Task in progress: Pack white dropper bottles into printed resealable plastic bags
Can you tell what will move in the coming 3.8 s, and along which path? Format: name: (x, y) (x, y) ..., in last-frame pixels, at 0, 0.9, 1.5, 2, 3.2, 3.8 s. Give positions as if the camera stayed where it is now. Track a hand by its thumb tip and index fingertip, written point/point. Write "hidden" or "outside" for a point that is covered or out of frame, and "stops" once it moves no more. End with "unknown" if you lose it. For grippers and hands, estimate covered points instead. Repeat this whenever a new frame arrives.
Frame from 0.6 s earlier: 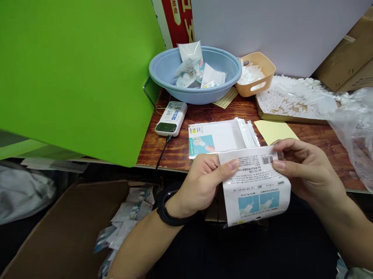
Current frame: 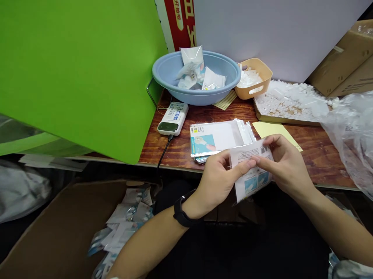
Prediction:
printed resealable plastic bag: (251, 172) (247, 174) (248, 165) (249, 166) (245, 168) (258, 173)
left hand: (257, 160)/(255, 155) (243, 163)/(248, 156) (235, 151)/(243, 142) (238, 150)/(241, 144) (234, 153)/(237, 148) (283, 172)/(279, 155)
right hand: (250, 158)/(264, 147) (265, 159)/(268, 151) (283, 152)/(275, 148) (272, 166)/(271, 164) (269, 160)/(271, 166) (267, 167)/(270, 174)

